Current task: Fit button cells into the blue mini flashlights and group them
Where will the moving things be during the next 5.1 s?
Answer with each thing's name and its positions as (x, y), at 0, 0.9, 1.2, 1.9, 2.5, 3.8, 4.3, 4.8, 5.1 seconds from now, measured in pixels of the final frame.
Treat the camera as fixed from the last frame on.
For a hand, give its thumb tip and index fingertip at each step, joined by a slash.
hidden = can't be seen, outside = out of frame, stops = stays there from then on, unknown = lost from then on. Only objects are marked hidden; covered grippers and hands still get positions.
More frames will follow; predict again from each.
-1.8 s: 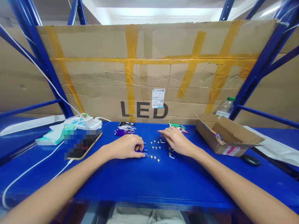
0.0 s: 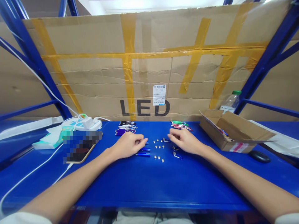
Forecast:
blue mini flashlight body: (143, 155) (143, 155) (144, 155) (145, 149) (148, 145) (146, 144) (146, 143) (146, 140) (147, 140)
silver button cell: (163, 161) (163, 161) (163, 161) (162, 158) (159, 148) (165, 137) (164, 139) (163, 136) (160, 138)
left hand: (147, 140)/(136, 147) (151, 158)/(146, 156) (149, 159)/(147, 156) (150, 151)/(149, 149) (154, 148)/(153, 146) (153, 148)/(152, 144) (153, 147)/(152, 143) (150, 143)/(153, 140) (150, 143)/(153, 140)
right hand: (168, 136)/(176, 141) (165, 150)/(169, 152) (166, 161)/(160, 156) (163, 159)/(162, 160) (165, 155)/(167, 159) (166, 137)/(167, 142) (164, 138)/(165, 141) (166, 137)/(161, 135) (165, 139)/(161, 139)

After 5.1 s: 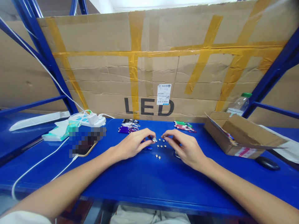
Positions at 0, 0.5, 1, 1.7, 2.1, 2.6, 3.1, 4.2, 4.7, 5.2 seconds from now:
blue mini flashlight body: (149, 138) (149, 139) (150, 139) (149, 140) (149, 140) (149, 140) (151, 143) stops
silver button cell: (163, 137) (163, 137) (164, 138) (162, 139) (164, 140) (166, 138) (164, 136) (159, 144) stops
left hand: (152, 141)/(155, 138) (154, 143)/(156, 138) (153, 142)/(156, 139) (154, 144)/(156, 140) (154, 143)/(155, 141) (154, 144)/(156, 140) (157, 149)/(157, 143) stops
right hand: (168, 138)/(163, 138) (168, 138)/(162, 137) (168, 139)/(163, 138) (167, 139)/(162, 139) (165, 140)/(165, 140) (168, 137)/(166, 137) (167, 138)/(161, 135) (163, 146)/(159, 144) stops

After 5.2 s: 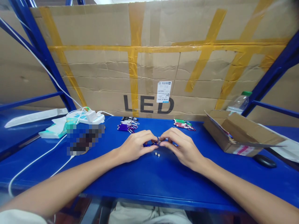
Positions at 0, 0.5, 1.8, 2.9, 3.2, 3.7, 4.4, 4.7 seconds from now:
blue mini flashlight body: (152, 142) (152, 144) (149, 135) (150, 137) (151, 137) (151, 140) (152, 143) (152, 143)
silver button cell: (158, 155) (158, 155) (158, 155) (161, 145) (161, 145) (160, 139) (158, 143) (158, 143)
left hand: (157, 146)/(158, 143) (161, 150)/(158, 146) (156, 140)/(154, 136) (156, 141)/(155, 138) (156, 142)/(155, 138) (158, 145)/(157, 141) (159, 149)/(157, 146) (159, 149)/(156, 146)
right hand: (162, 143)/(161, 142) (162, 143)/(160, 142) (160, 156)/(162, 158) (165, 155)/(167, 156) (162, 156)/(165, 156) (163, 141)/(164, 142) (161, 144)/(158, 141) (160, 144)/(158, 141)

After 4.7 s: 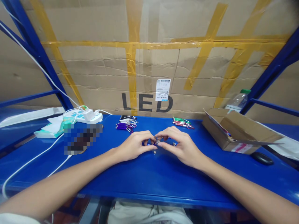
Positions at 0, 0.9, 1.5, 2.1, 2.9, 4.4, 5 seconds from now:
blue mini flashlight body: (151, 142) (147, 132) (147, 132) (148, 134) (151, 140) (149, 140) (155, 139)
silver button cell: (155, 152) (155, 152) (155, 152) (157, 147) (158, 140) hidden hidden
left hand: (158, 148)/(155, 145) (153, 136)/(152, 134) (154, 136)/(152, 133) (154, 138)/(153, 135) (157, 144)/(156, 140) (155, 143)/(158, 139) (158, 137)/(158, 144)
right hand: (159, 143)/(156, 140) (160, 143)/(159, 144) (157, 154)/(154, 156) (159, 149)/(160, 152) (161, 140)/(161, 140) (164, 137)/(162, 138) (166, 138)/(158, 131)

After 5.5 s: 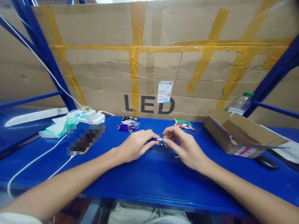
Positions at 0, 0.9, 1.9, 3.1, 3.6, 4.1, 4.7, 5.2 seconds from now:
flashlight end cap with blue carabiner: (175, 156) (175, 156) hidden (165, 156) (164, 144) stops
right hand: (164, 139)/(164, 136) (170, 142)/(176, 147) (165, 146)/(164, 146) (169, 158)/(171, 163) (165, 148)/(160, 147) (163, 147)/(162, 149) (165, 142)/(161, 142) (166, 140)/(163, 142)

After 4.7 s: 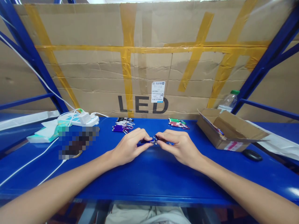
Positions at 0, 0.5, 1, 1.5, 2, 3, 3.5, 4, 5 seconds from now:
blue mini flashlight body: (146, 141) (146, 142) (148, 159) stops
flashlight end cap with blue carabiner: (156, 140) (157, 142) (159, 163) stops
blue mini flashlight body: hidden hidden (143, 148) (139, 147) (144, 136) (147, 141) (147, 143) (148, 146) (146, 141)
silver button cell: hidden hidden (159, 143) (159, 143) (159, 143) (157, 142) (155, 141) (153, 145) hidden
left hand: (151, 144)/(149, 143) (151, 143)/(152, 142) (152, 149)/(149, 149) (145, 149)/(144, 147) (148, 139)/(148, 137) (151, 147)/(150, 143) (155, 149)/(153, 146) (154, 152)/(153, 151) (151, 145)/(154, 142)
right hand: (158, 141)/(154, 142) (159, 139)/(157, 141) (167, 137)/(166, 139) (166, 144)/(167, 146) (166, 142)/(166, 144) (159, 148)/(160, 151) (156, 142)/(155, 141) (154, 145)/(152, 144) (159, 146)/(158, 147)

